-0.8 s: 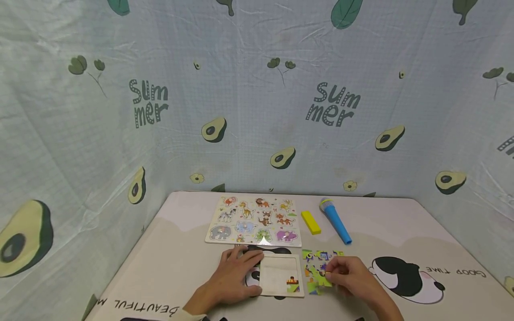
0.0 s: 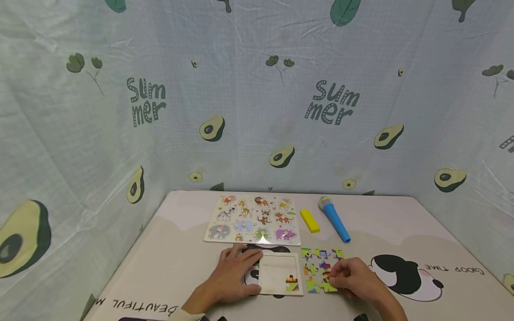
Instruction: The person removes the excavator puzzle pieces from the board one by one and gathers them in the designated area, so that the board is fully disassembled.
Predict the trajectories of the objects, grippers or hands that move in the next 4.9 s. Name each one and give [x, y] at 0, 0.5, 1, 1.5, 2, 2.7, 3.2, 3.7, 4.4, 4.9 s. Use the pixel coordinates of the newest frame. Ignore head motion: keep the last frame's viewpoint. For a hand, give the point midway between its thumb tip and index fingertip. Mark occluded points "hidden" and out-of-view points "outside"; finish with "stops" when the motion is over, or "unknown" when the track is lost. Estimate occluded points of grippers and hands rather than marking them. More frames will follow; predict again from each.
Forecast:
right hand: [325, 279] [327, 281] [329, 283] [328, 283] [309, 277] [288, 287] [287, 286] [287, 283] [289, 278] [297, 270]

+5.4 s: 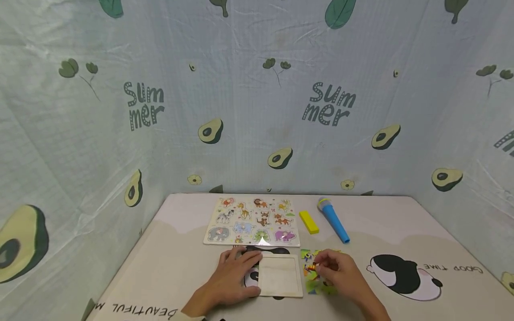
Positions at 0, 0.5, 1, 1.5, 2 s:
green and orange corner jigsaw piece: [312, 271] [325, 271] [338, 277] [347, 284] [348, 285]
right hand: [311, 264] [322, 264] [335, 270] [343, 276] [345, 279]

